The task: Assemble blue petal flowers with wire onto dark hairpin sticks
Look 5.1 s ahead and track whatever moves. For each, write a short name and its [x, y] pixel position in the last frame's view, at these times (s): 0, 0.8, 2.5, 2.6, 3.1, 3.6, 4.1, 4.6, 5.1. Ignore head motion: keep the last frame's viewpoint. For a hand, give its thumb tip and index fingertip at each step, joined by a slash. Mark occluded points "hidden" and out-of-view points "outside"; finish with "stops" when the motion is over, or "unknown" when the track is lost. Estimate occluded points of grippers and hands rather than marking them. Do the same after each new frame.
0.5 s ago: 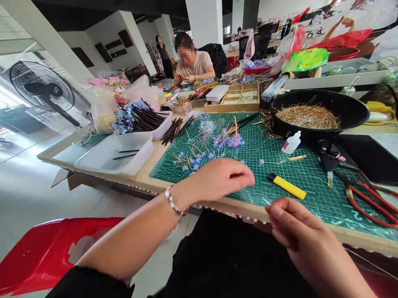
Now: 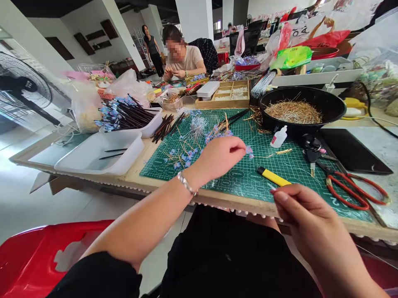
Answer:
blue petal flower on wire stem: [249, 152] [257, 249] [260, 230] [269, 245] [255, 221] [248, 208] [237, 205] [220, 183] [210, 197]
pale blue wrapping strip: [272, 187] [258, 248] [264, 244] [264, 231] [265, 241] [258, 229] [261, 210] [214, 176] [199, 184]
left hand: [243, 153]/[243, 159] [273, 255]/[255, 246] [256, 236]/[251, 241] [258, 248]/[253, 255] [258, 227]/[247, 228] [249, 213]/[240, 217] [241, 214]/[235, 217] [227, 196]/[225, 193] [234, 204]/[241, 209]
right hand: [276, 190]/[275, 199] [271, 246]/[254, 244] [282, 259]/[271, 256] [272, 236]/[264, 236] [282, 262]/[271, 260] [252, 240]/[252, 208] [274, 219]/[268, 215] [213, 181]/[220, 192] [204, 159]/[210, 173]

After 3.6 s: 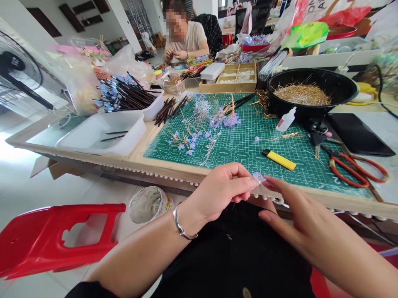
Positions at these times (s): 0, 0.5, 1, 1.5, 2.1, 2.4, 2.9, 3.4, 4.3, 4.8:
blue petal flower on wire stem: [259, 178] [248, 175] [231, 155] [223, 166] [219, 157] [229, 165] [244, 182] [265, 206] [273, 209] [286, 217]
pale blue wrapping strip: [269, 196] [273, 178] [229, 144] [211, 154] [241, 179] [249, 181] [247, 175] [264, 208] hidden hidden
left hand: [260, 182]/[250, 187] [252, 183]/[246, 187] [239, 167]/[236, 165] [249, 170]/[255, 176] [242, 167]/[244, 177] [241, 176]/[245, 180] [264, 200]/[256, 211] [261, 203]/[265, 211] [266, 216]/[261, 222] [266, 207]/[258, 218]
right hand: [261, 207]/[261, 181] [289, 183]/[281, 181] [234, 142]/[238, 155] [222, 124]/[222, 144] [259, 205]/[255, 181] [256, 182]/[256, 190] [260, 180]/[255, 183] [284, 204]/[259, 200] [276, 197]/[271, 202] unknown

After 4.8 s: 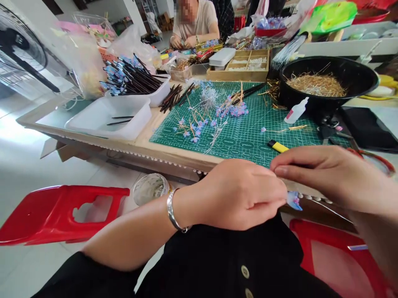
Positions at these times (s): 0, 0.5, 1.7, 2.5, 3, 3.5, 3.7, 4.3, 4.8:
blue petal flower on wire stem: [293, 200] [280, 159] [298, 192] [301, 205] [279, 151] [285, 154] [286, 169] [319, 196] [305, 160]
pale blue wrapping strip: hidden hidden [294, 177] [290, 174] [281, 168] [272, 163] hidden hidden hidden
left hand: [274, 190]/[263, 201] [268, 159]/[268, 168] [278, 189]/[280, 199] [286, 196]/[284, 202] [271, 155]/[266, 157] [274, 163]/[266, 164] [267, 175]/[267, 178] [285, 188]/[283, 198] [277, 165]/[288, 167]

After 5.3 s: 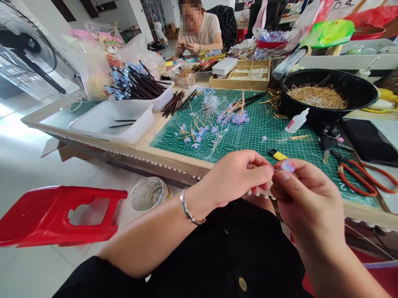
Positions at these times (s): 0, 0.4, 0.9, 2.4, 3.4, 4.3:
blue petal flower on wire stem: [287, 166] [296, 167] [308, 198] [336, 169] [277, 175] [239, 131]
bunch of pale blue wires: [218, 140] [218, 140] [218, 140] hidden [219, 133] [228, 151]
left hand: [278, 174]/[272, 178] [278, 177]/[271, 177] [274, 194]/[275, 202] [225, 142]/[226, 147] [226, 112]/[224, 115] [235, 140]/[233, 138]
right hand: [277, 169]/[280, 166] [269, 197]/[268, 194] [271, 204]/[261, 214] [311, 177]/[318, 194] [270, 172]/[273, 183] [234, 133]/[238, 137]

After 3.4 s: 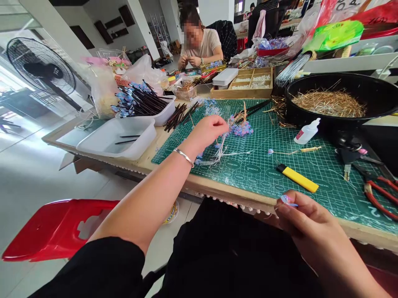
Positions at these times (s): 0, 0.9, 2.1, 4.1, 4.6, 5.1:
blue petal flower on wire stem: [288, 201] [242, 146] [333, 133] outside [362, 278] [358, 274]
bunch of pale blue wires: [220, 149] [232, 168] [234, 164] [228, 173] stops
single pale blue wire: hidden hidden [274, 145] [372, 288] [338, 275] [334, 272]
left hand: [226, 126]/[225, 130] [238, 156]/[235, 154] [236, 159]/[235, 161] [347, 292]/[343, 295] [313, 268]/[314, 283] [308, 268]/[312, 284]
right hand: [278, 199]/[284, 210] [237, 149]/[241, 153] [314, 144]/[320, 148] unknown

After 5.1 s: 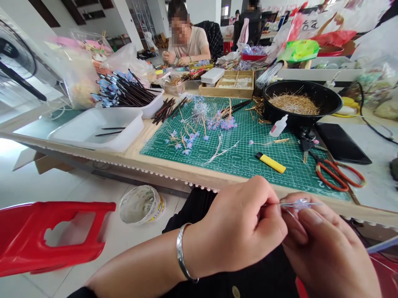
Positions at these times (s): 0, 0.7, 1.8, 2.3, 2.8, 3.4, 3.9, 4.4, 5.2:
blue petal flower on wire stem: [301, 204] [284, 199] [288, 183] [298, 209] [277, 204] [275, 169] [286, 188] [301, 214] [273, 166]
single pale blue wire: [289, 208] [274, 215] [273, 188] [281, 206] [264, 211] [263, 172] [269, 188] [276, 193] [261, 168]
left hand: [273, 209]/[275, 216] [265, 203]/[263, 205] [267, 193]/[258, 193] [270, 211]/[261, 210] [259, 203]/[259, 211] [256, 177]/[254, 181] [261, 192]/[255, 190] [264, 211]/[262, 214] [252, 172]/[255, 172]
right hand: [294, 203]/[283, 208] [287, 232]/[276, 221] [269, 190]/[271, 199] [257, 185]/[257, 200] [262, 214]/[259, 225] [267, 169]/[265, 178] [275, 188]/[266, 182] unknown

